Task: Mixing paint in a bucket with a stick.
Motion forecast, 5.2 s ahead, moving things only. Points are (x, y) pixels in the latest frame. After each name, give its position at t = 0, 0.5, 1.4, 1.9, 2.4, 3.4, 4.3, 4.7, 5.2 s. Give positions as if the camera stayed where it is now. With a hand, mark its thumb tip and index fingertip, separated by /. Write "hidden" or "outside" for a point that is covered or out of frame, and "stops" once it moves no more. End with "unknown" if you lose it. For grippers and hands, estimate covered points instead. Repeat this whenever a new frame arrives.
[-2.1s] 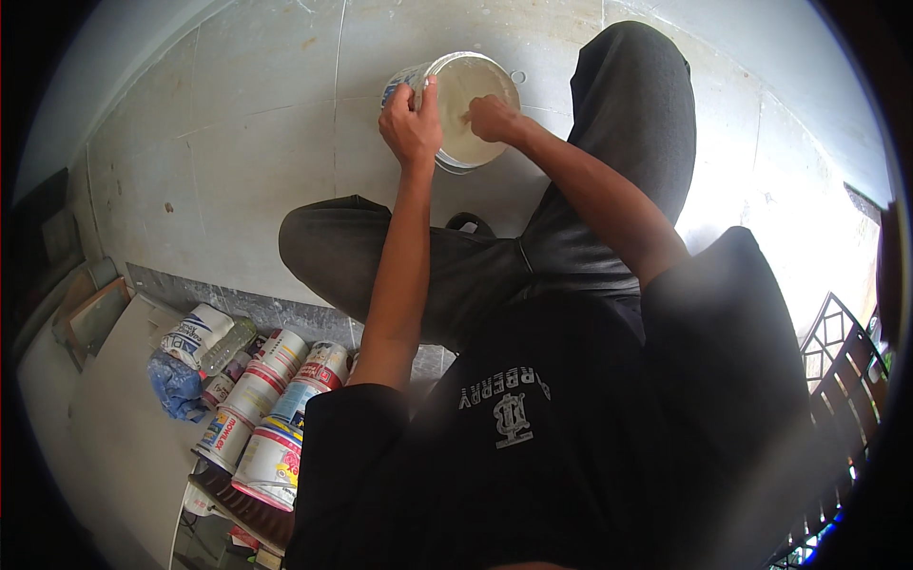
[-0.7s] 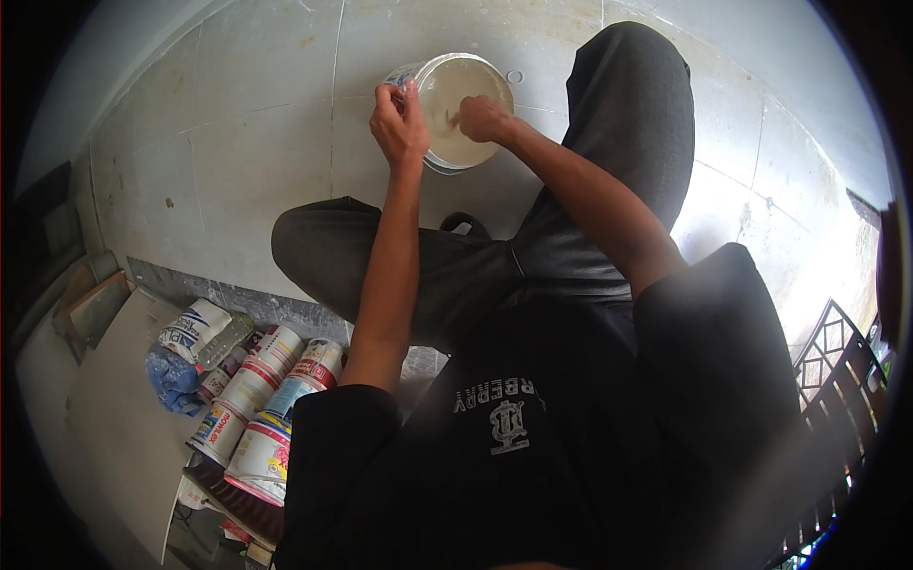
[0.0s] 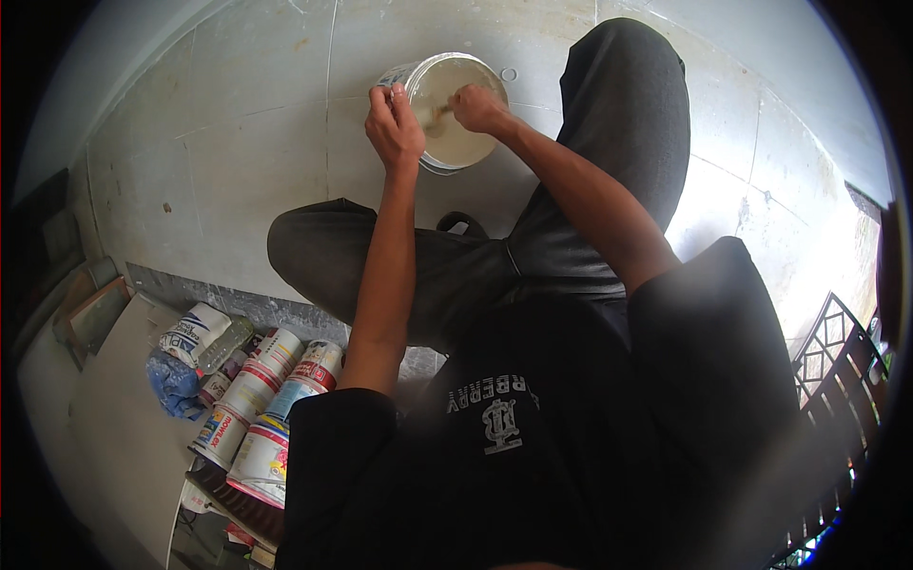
small wooden-handled paintbrush: (444, 111) (443, 101) (448, 121) (450, 97) (454, 115) (455, 123) (450, 100) (445, 122) (444, 145)
left hand: (399, 84)/(396, 96) (397, 84)/(396, 95) (401, 88)/(398, 98) (397, 91)/(393, 100) (406, 87)/(400, 99) (413, 85)/(404, 100) (377, 83)/(383, 100) (380, 82)/(385, 101) (383, 88)/(386, 106)
right hand: (454, 110)/(458, 112) (447, 110)/(451, 110) (454, 114)/(459, 115) (453, 107)/(461, 113) (458, 110)/(464, 110) (455, 110)/(461, 112) (460, 94)/(467, 96) (456, 124)/(459, 125) (446, 148)/(457, 144)

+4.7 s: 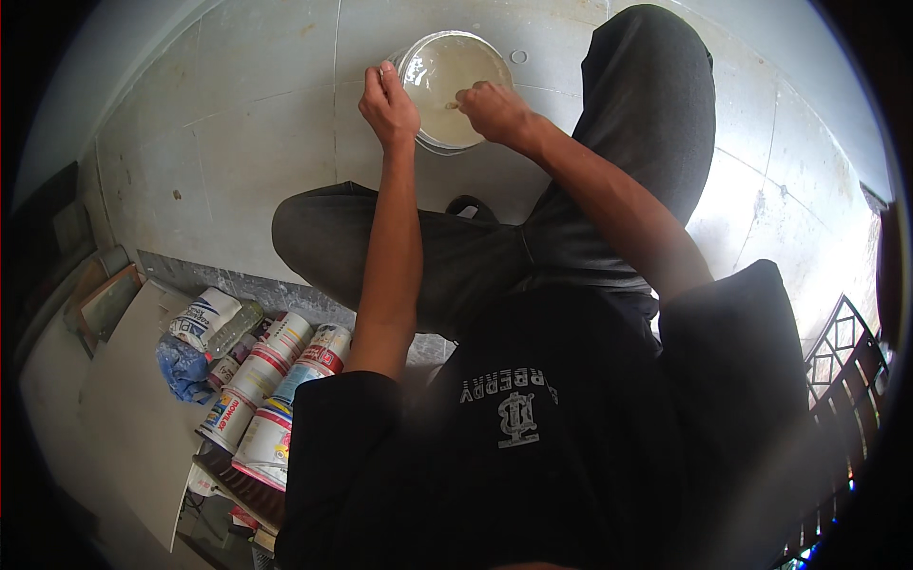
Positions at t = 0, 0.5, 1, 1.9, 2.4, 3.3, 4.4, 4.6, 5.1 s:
white plastic paint bucket: (451, 91) (451, 95) (481, 123) (476, 115) (473, 117) (465, 100) stops
small wooden-handled paintbrush: (454, 104) (453, 127) (466, 119) (470, 137) (460, 125) (454, 106) (465, 122) stops
left hand: (386, 64)/(392, 83) (389, 69)/(393, 88) (431, 68)/(423, 94) (427, 63)/(418, 86) (412, 68)/(409, 89) (405, 63)/(404, 80) (403, 63)/(403, 80) stops
right hand: (466, 106)/(468, 107) (455, 130)/(466, 127) (464, 116)/(474, 119) (482, 131)/(483, 131) (472, 117)/(473, 123) (466, 108)/(463, 108) (469, 112)/(479, 108) (472, 119)/(477, 115) (476, 114)/(476, 114)

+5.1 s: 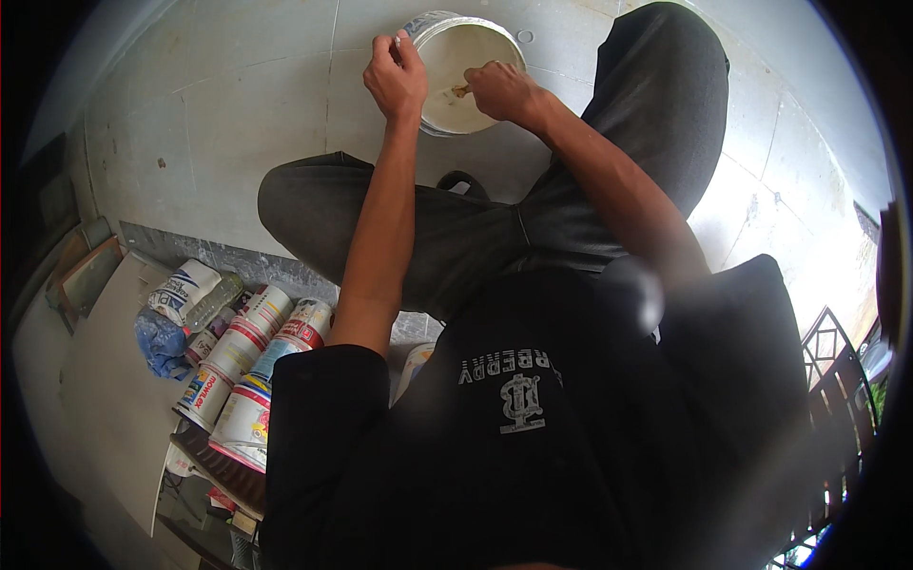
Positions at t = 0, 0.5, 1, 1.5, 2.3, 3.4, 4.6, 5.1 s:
white plastic paint bucket: (464, 73) (465, 72) (460, 73) (459, 74) (471, 70) (464, 69) (488, 59) (486, 59)
small wooden-handled paintbrush: (462, 90) (467, 73) (449, 87) (471, 90) (469, 95) (453, 81) (473, 77) (477, 76)
left hand: (403, 32)/(400, 48) (408, 31)/(405, 46) (403, 33)/(401, 50) (404, 34)/(401, 51) (416, 28)/(412, 43) (404, 29)/(404, 41) (423, 11)/(419, 24) (422, 9)/(415, 22)
right hand: (479, 87)/(478, 88) (481, 75)/(480, 72) (462, 83)/(461, 83) (473, 82)/(485, 78) (476, 83)/(483, 82) (475, 80)/(475, 81) (476, 77)/(477, 77) (482, 71)/(484, 68)

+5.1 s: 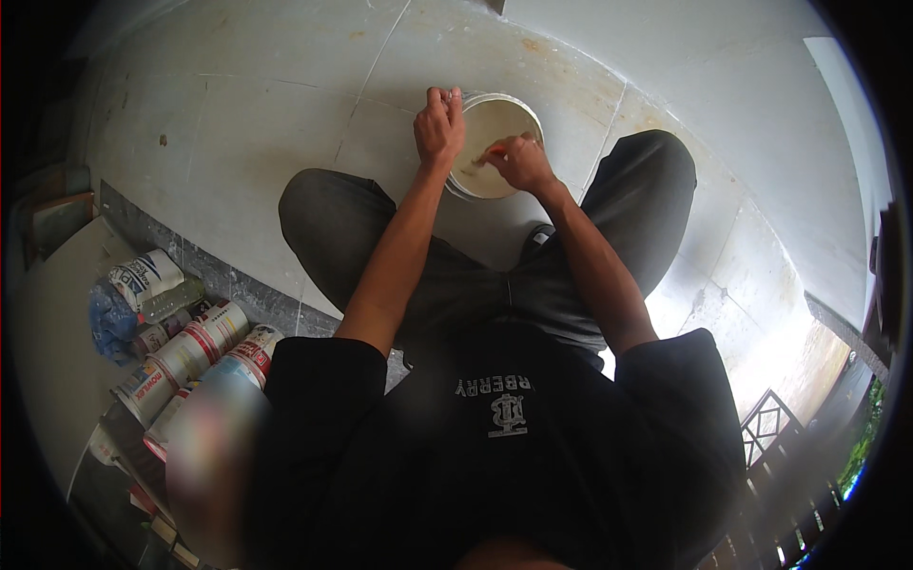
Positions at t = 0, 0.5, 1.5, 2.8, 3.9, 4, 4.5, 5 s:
small wooden-handled paintbrush: (482, 160) (480, 149) (479, 133) (472, 142) (481, 142) (480, 145) (493, 158) (490, 163)
right hand: (487, 157)/(489, 154) (498, 157)/(485, 147) (480, 173)/(472, 169) (483, 155)/(473, 148) (485, 144)/(480, 136) (484, 145)/(478, 138) (497, 159)/(492, 160) (482, 142)/(483, 135)

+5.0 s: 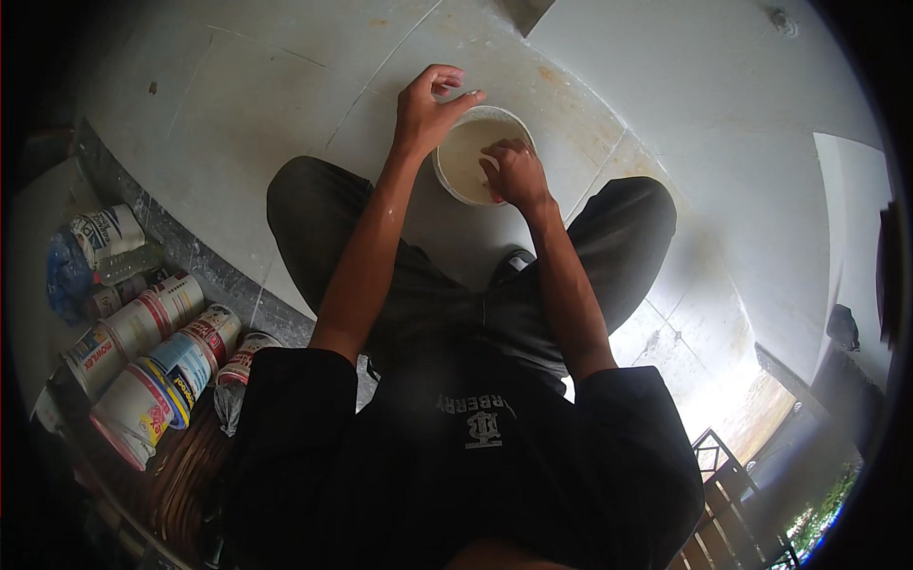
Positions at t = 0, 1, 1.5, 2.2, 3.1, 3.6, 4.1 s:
left hand: (481, 96)/(456, 75) (497, 95)/(407, 51) (227, 140)/(209, 145) (164, 343)/(184, 346) (59, 154)/(76, 166) unknown
right hand: (484, 161)/(485, 154) (501, 139)/(541, 99) (574, 101)/(584, 89) outside unknown

